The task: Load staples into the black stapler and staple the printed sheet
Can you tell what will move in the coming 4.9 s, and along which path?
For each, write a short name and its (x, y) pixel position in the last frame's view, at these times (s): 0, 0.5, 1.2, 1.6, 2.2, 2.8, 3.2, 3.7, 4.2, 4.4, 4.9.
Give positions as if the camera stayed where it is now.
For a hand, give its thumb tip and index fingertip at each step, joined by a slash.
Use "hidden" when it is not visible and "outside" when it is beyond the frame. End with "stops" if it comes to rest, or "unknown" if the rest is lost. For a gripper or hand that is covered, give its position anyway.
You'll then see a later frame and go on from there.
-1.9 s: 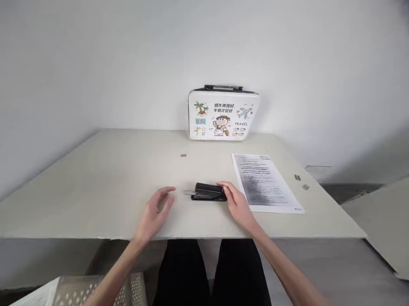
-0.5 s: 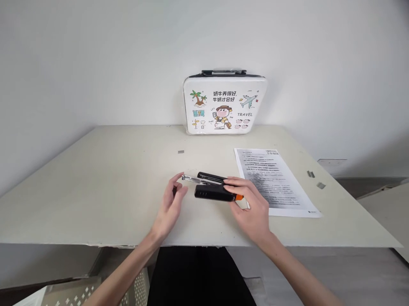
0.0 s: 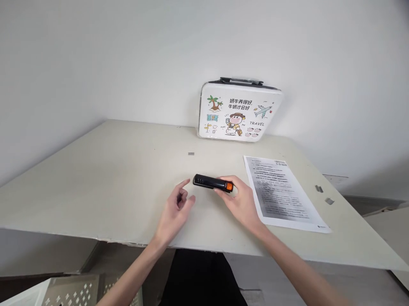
black stapler with orange button: (213, 183) (184, 157) (190, 153) stops
printed paper sheet: (280, 191) (280, 191) (280, 191) (280, 191) (280, 191) (282, 185) (258, 205) (200, 218) (191, 211) (186, 205) (184, 204)
strip of metal staples: (181, 197) (168, 198) (176, 195) (296, 188) (331, 203) (334, 206) stops
left hand: (193, 197)/(191, 183) (165, 189)/(168, 184) (166, 186)/(176, 179) (168, 186)/(176, 179) (170, 185)/(174, 181) (170, 186)/(173, 182) (201, 190)/(204, 189) (202, 198)/(201, 181) (199, 178)/(193, 168) (194, 174)/(189, 165) (167, 161)/(164, 156)
right hand: (217, 188)/(218, 182) (187, 162)/(189, 155) (180, 198)/(178, 194) (299, 193)/(299, 192) (334, 208)/(336, 204) (294, 201)/(289, 186) (268, 221)/(263, 198) (261, 216)/(251, 200) (261, 217)/(250, 205) (262, 217)/(250, 207) (262, 218)/(250, 208)

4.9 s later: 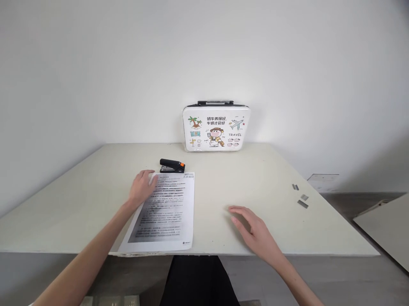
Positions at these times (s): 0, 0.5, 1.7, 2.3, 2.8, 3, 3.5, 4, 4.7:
black stapler with orange button: (172, 166) (172, 166) (198, 176) (232, 204) stops
printed paper sheet: (161, 211) (170, 207) stops
left hand: (157, 177)/(155, 173) (154, 172)/(152, 167) (196, 176)/(193, 173) (229, 207)/(225, 201) (216, 213)/(214, 200) (211, 211)/(210, 204) (219, 211)/(215, 208) (221, 209)/(216, 207) (186, 170)/(185, 166)
right hand: (235, 219)/(228, 212) (236, 218)/(229, 214) (237, 217)/(230, 211) (251, 201)/(245, 199) (252, 200)/(244, 202) (253, 198)/(243, 201) stops

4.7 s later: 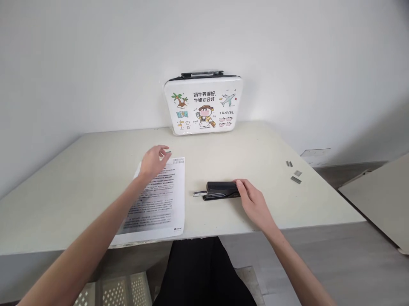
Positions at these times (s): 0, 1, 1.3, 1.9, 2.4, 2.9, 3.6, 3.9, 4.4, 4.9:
printed paper sheet: (153, 198) (153, 198) (153, 198) (153, 198) (153, 198) (153, 198) (151, 200) (153, 220) (164, 249) (161, 247)
strip of metal staples: (168, 153) (197, 192) (198, 192) (196, 194) hidden hidden hidden hidden hidden hidden
left hand: (172, 156)/(170, 152) (199, 193)/(202, 192) (199, 193)/(201, 193) (200, 194)/(201, 193) (193, 199)/(194, 200) (211, 201)/(210, 195) (165, 158)/(164, 158) (169, 169)/(166, 170) (180, 184)/(179, 183) (195, 220)/(204, 203)
right hand: (240, 182)/(231, 183) (239, 182)/(232, 184) (239, 182)/(232, 185) (239, 182)/(232, 186) (228, 191)/(228, 185) (228, 196)/(228, 190) stops

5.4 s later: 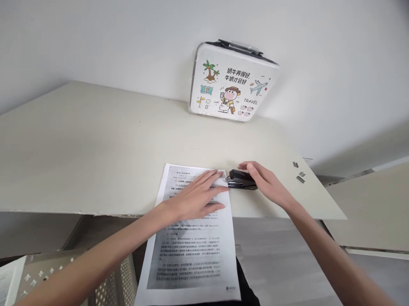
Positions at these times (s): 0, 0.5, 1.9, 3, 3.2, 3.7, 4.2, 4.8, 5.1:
black stapler with orange button: (242, 179) (234, 180) (230, 183) (247, 179) (260, 181) (271, 176) (281, 170) (289, 166) (277, 171)
printed paper sheet: (190, 229) (190, 221) (192, 221) (182, 222) (186, 213) (206, 190) (244, 165) (275, 157) (273, 161)
left hand: (223, 208)/(230, 191) (224, 211)/(229, 194) (226, 210)/(231, 195) (211, 197)/(219, 184) (216, 188)/(222, 179) (191, 193)/(205, 175) (232, 177)/(236, 158) (259, 167)/(260, 155) (227, 180)/(228, 163)
right hand: (247, 167)/(239, 169) (227, 157)/(218, 162) (221, 162)/(217, 168) (250, 186)/(253, 180) (262, 186)/(263, 183) (278, 179)/(272, 181) (288, 174)/(280, 176) (295, 171)/(287, 172) (281, 174)/(276, 174)

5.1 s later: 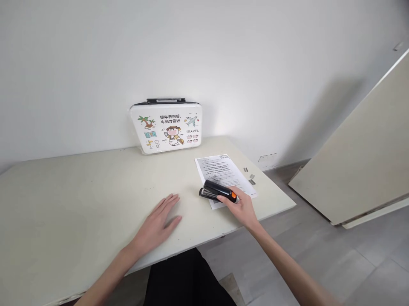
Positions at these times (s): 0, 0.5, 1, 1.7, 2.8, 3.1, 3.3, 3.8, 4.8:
black stapler with orange button: (219, 192) (172, 211) (172, 212) (175, 210) (182, 214) (187, 207) (195, 207) (202, 207) (144, 177)
strip of metal staples: hidden hidden hidden hidden hidden (157, 212) (151, 223) (141, 229) (119, 243)
left hand: (180, 217)/(180, 198) (152, 222)/(151, 206) (138, 219)/(141, 209) (121, 212)/(140, 207) (167, 203)/(173, 200) (156, 207)/(160, 204) (156, 206)/(161, 204) (186, 221)/(187, 201) (118, 228)/(120, 223)
right hand: (219, 195)/(221, 194) (173, 215)/(177, 208) (186, 201)/(181, 197) (180, 215)/(179, 208) (197, 216)/(185, 219) (208, 210)/(190, 211) (212, 211)/(200, 205) (212, 213)/(207, 205) (145, 181)/(149, 175)

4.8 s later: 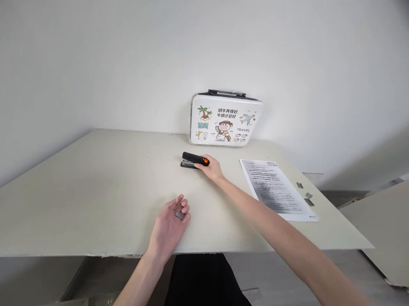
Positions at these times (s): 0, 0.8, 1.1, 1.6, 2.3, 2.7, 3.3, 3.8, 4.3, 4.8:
black stapler with orange button: (194, 161) (190, 151) stops
printed paper sheet: (274, 188) (274, 188) (274, 188) (274, 188) (275, 184) (267, 185) (194, 199) (190, 202) stops
strip of metal staples: (180, 215) (215, 204) (250, 199) (305, 190) (322, 196) (322, 197) (323, 199) (320, 199) stops
left hand: (178, 201)/(181, 197) (213, 192)/(221, 187) (246, 194)/(255, 192) (276, 195)/(282, 198) (277, 215)/(276, 203) (262, 199)/(262, 187) (173, 214)/(185, 199) (165, 207)/(172, 189) (174, 196)/(173, 180) (169, 191)/(169, 177)
right hand: (195, 164)/(198, 160) (217, 209)/(215, 201) (262, 207)/(258, 203) (311, 192)/(308, 191) (334, 204)/(330, 203) (333, 204)/(329, 203) (333, 208)/(329, 206) (331, 208)/(328, 206) (330, 210)/(327, 207) (329, 207)/(331, 202)

